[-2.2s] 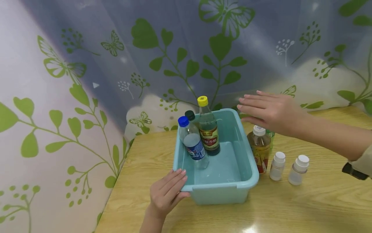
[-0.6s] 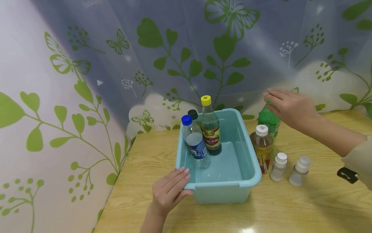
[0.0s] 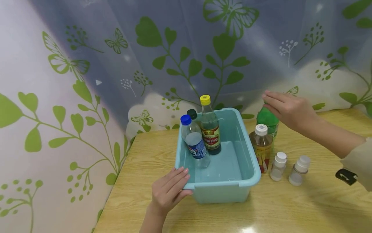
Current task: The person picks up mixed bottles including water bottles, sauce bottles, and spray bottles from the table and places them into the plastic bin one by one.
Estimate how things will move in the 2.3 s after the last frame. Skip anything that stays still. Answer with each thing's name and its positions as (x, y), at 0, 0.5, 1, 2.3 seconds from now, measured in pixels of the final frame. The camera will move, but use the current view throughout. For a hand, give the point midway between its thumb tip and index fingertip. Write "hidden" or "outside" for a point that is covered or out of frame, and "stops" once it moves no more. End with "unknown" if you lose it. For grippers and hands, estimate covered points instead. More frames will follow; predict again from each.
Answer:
green soda bottle: (267, 122) (273, 120) (276, 111) (275, 82)
right hand: (259, 103) (264, 96) (265, 85) (262, 48)

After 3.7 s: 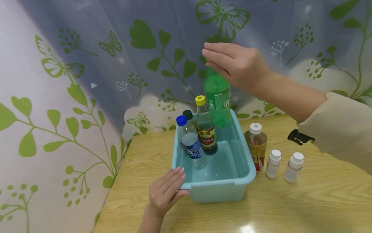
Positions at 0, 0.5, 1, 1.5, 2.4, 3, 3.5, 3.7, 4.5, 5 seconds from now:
green soda bottle: hidden (209, 109) (209, 122) (208, 133) (211, 139) (214, 144) (214, 143) stops

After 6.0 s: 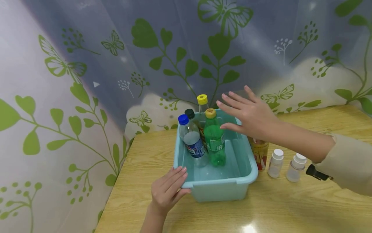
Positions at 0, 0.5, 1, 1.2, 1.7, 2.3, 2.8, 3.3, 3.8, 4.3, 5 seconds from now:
amber bottle with yellow-red label and white cap: (260, 151) (260, 151) (260, 151) (260, 151) (260, 151) (260, 151) (258, 148) (258, 148) (258, 149) (258, 147) (258, 137)
right hand: (219, 116) (227, 118) (235, 125) (239, 126) (247, 127) (250, 128) (250, 129) (249, 129) (248, 129) (250, 127) (251, 118)

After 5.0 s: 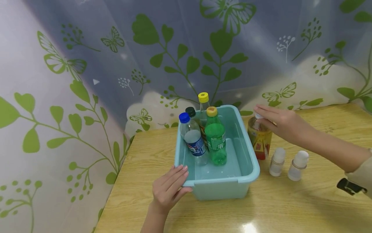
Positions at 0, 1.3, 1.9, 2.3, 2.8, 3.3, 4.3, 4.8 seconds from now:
amber bottle with yellow-red label and white cap: (260, 136) (270, 113) (272, 107) (266, 105) (246, 109) (225, 114) (196, 139) (195, 151)
right hand: (253, 117) (264, 89) (268, 81) (262, 77) (238, 81) (214, 88) (177, 114) (179, 130)

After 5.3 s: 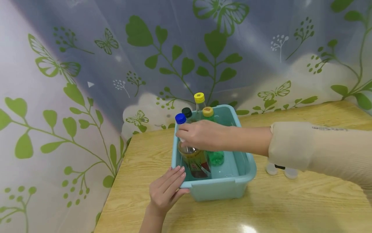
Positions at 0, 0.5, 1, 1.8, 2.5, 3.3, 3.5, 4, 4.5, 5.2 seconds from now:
amber bottle with yellow-red label and white cap: (195, 159) (200, 163) (203, 162) (196, 164) stops
right hand: (181, 141) (185, 149) (193, 150) (185, 152) (186, 145) (195, 140) (199, 142) (212, 144) (219, 153) (239, 150)

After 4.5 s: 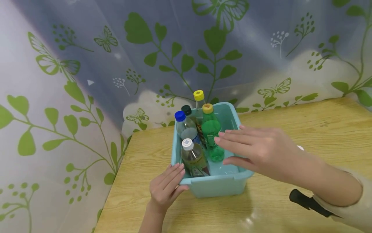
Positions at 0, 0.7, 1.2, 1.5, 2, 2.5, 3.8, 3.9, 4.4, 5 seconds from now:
wider small white pill bottle: (288, 167) (288, 167) (288, 167) (288, 167) (288, 167) (288, 167) (291, 161) (291, 160) (291, 159) (297, 151)
right hand: (218, 150) (237, 147) (253, 142) (264, 141) (278, 140) (289, 144) (292, 153) (292, 153) (289, 154) (297, 143)

